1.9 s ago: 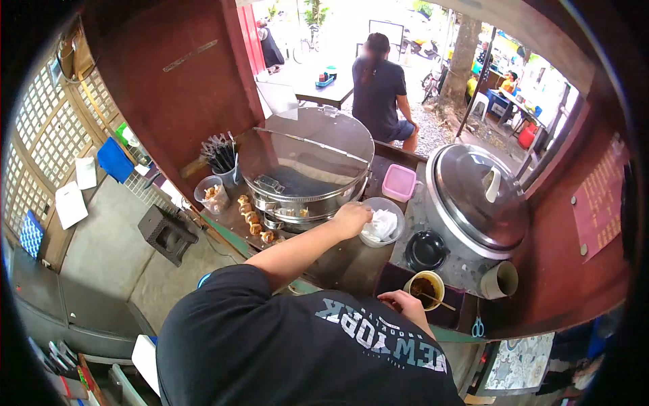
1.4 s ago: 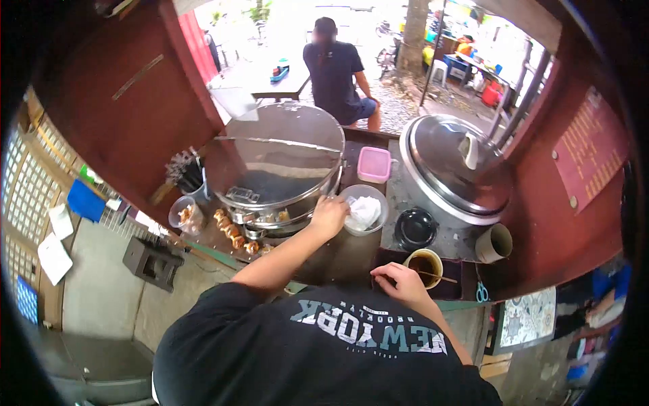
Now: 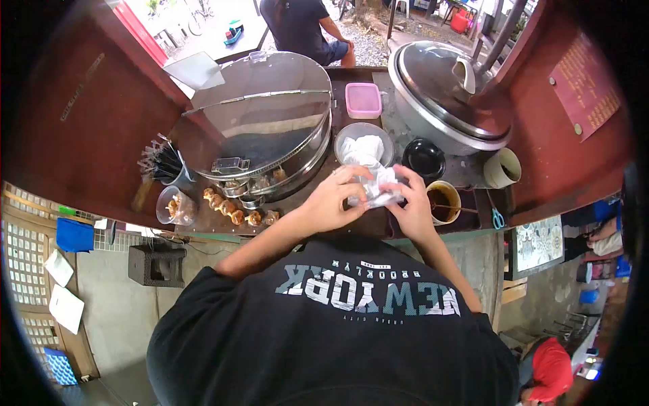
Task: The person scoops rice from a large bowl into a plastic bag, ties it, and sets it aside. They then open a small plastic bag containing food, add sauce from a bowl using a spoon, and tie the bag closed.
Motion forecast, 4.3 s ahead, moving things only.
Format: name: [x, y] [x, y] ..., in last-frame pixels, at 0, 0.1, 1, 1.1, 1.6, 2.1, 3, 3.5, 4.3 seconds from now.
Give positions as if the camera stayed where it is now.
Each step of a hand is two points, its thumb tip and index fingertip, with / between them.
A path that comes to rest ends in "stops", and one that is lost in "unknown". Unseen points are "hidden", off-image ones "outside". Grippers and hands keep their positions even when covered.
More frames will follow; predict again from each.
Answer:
small clear plastic bag: [376, 189] [368, 193] [366, 184] [373, 186] [369, 197] [363, 198] [389, 220] [400, 242] [383, 200]
left hand: [366, 205]/[362, 198] [364, 213]/[358, 206] [361, 222]/[357, 209] [362, 217]/[359, 209] [363, 220]/[358, 220] [348, 199]/[352, 205] [388, 238]/[391, 227] [370, 249]/[369, 230] [363, 192]/[355, 174]
right hand: [388, 201]/[389, 180] [386, 206]/[383, 193] [367, 213]/[372, 213] [363, 214]/[368, 210] [358, 219]/[364, 215] [370, 213]/[371, 215] [403, 237]/[407, 218] [425, 241]/[419, 238] [410, 211]/[414, 206]

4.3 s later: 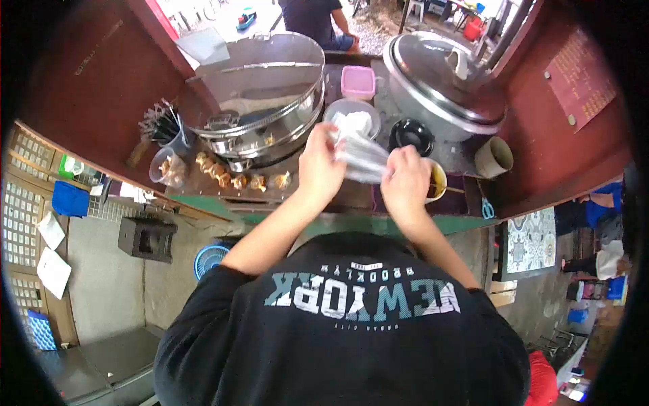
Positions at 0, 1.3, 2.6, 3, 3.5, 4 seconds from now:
small clear plastic bag: [360, 158] [359, 174] [374, 193] [374, 192] [368, 182] [377, 174]
left hand: [341, 148]/[333, 131] [336, 166]/[346, 153] [366, 179]/[368, 172] [363, 185]/[372, 158] [368, 178]/[373, 163] [380, 162]/[391, 159]
right hand: [388, 173]/[391, 167] [384, 181]/[382, 175] [383, 192]/[386, 181] [384, 195]/[386, 188] [376, 196]/[385, 173] [384, 190]/[397, 161]

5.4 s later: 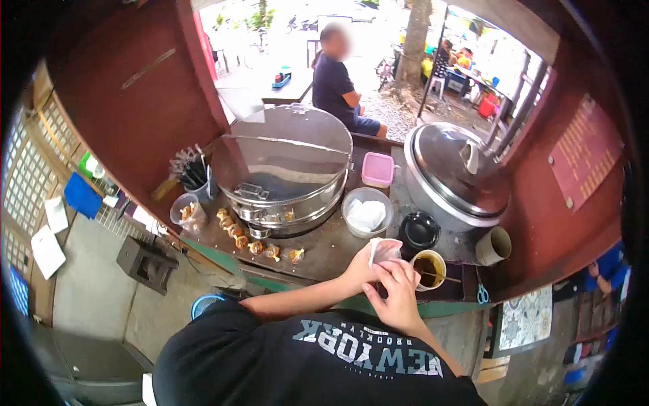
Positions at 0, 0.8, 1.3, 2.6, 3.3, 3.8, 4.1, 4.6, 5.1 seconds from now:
small clear plastic bag: [385, 253] [376, 253] [380, 272] [377, 257] [379, 264] [369, 265] [372, 278] [380, 276] [383, 269]
left hand: [395, 272]/[395, 244] [390, 257]/[390, 242] [391, 293]/[398, 263] [382, 255]/[388, 242] [382, 258]/[390, 244] [377, 265]/[385, 251] [382, 283]/[393, 268] [388, 281]/[399, 274] [387, 256]/[397, 256]
right hand: [369, 287]/[376, 268] [374, 283]/[380, 269] [399, 279]/[396, 274] [375, 291]/[383, 279] [362, 301]/[366, 298] [358, 302]/[361, 296] [389, 285]/[389, 280] [402, 292]/[400, 285] [453, 286]/[458, 280]

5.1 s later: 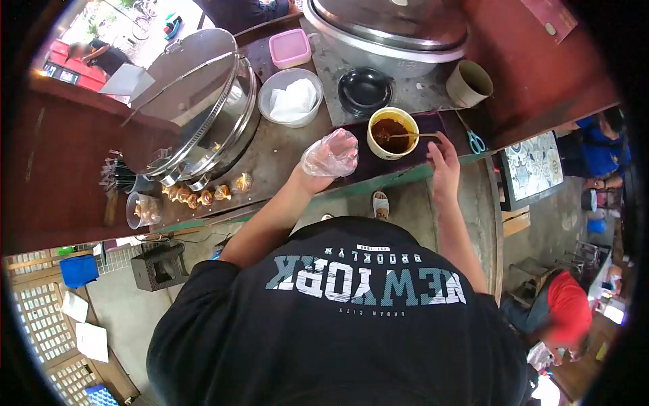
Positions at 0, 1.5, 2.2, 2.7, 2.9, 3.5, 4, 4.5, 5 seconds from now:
small clear plastic bag: [331, 155] [345, 150] stops
long-handled spoon: [411, 135] [407, 140] [374, 146] [380, 141] [391, 139] [400, 138] [404, 136] [382, 141] [396, 134]
left hand: [329, 138]/[341, 133] [343, 135]/[357, 128] [353, 137]/[362, 134] [353, 139]/[360, 130] [352, 135]/[358, 129] [351, 129]/[359, 130] [351, 130]/[358, 129] [359, 144]/[364, 129] [355, 140]/[362, 128]
right hand: [432, 144]/[437, 134] [443, 141]/[429, 141] [398, 152]/[393, 149] [414, 146]/[403, 146] [433, 141]/[417, 140] [432, 135]/[419, 138] [441, 139]/[429, 139] [417, 142]/[404, 143] [438, 138]/[426, 136]

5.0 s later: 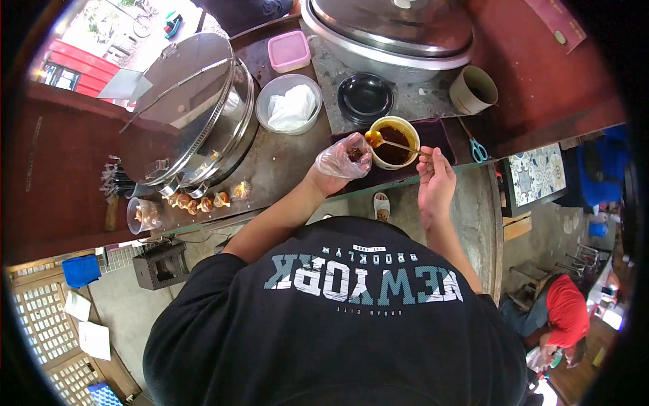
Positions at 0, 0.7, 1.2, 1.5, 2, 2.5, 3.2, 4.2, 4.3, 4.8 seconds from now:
long-handled spoon: [396, 145] [403, 146] [404, 144] [382, 151] [388, 148] [407, 142] [407, 147] stops
left hand: [355, 151]/[361, 138] [350, 139]/[358, 138] [349, 138]/[359, 139] [363, 154]/[366, 143] [352, 143]/[362, 137] [350, 137]/[358, 140] [350, 137]/[358, 140] [354, 145]/[363, 141] [351, 140]/[358, 140] [347, 139]/[357, 139]
right hand: [440, 150]/[427, 147] [437, 150]/[426, 150] [443, 150]/[432, 148] [421, 156]/[408, 156] [434, 150]/[420, 148] [437, 147]/[429, 146] [441, 153]/[432, 152] [442, 152]/[431, 149] [439, 151]/[429, 149] [435, 153]/[426, 152]

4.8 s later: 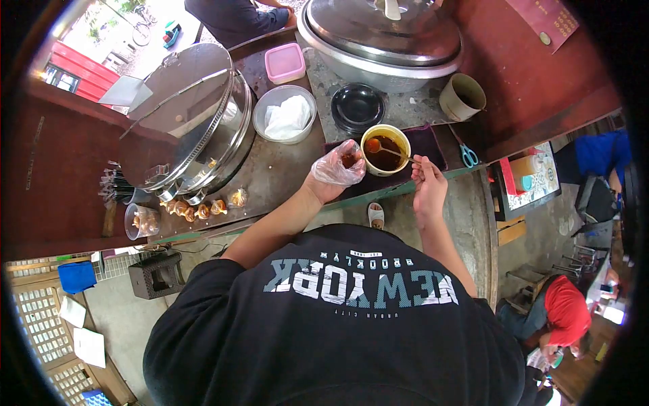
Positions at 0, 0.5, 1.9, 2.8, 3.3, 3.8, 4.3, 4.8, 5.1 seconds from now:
small clear plastic bag: [339, 164] [339, 165] [320, 171] [271, 175] [296, 158] [303, 144] [297, 165] [278, 149] [260, 176]
long-handled spoon: [393, 152] [395, 153] [395, 179] stops
left hand: [341, 146]/[350, 146] [343, 146]/[351, 147] [322, 149]/[329, 151] [277, 183]/[272, 153] [292, 168]/[291, 146] [293, 164]/[281, 129] [289, 186]/[284, 161] [203, 198]/[179, 150] [304, 206]/[289, 162]
right hand: [426, 158]/[417, 158] [431, 161]/[422, 159] [348, 175]/[334, 180] [283, 155]/[284, 152] [316, 136]/[306, 127] [289, 167]/[286, 147] [281, 202]/[276, 170] [298, 180]/[297, 186] [300, 181]/[292, 177]

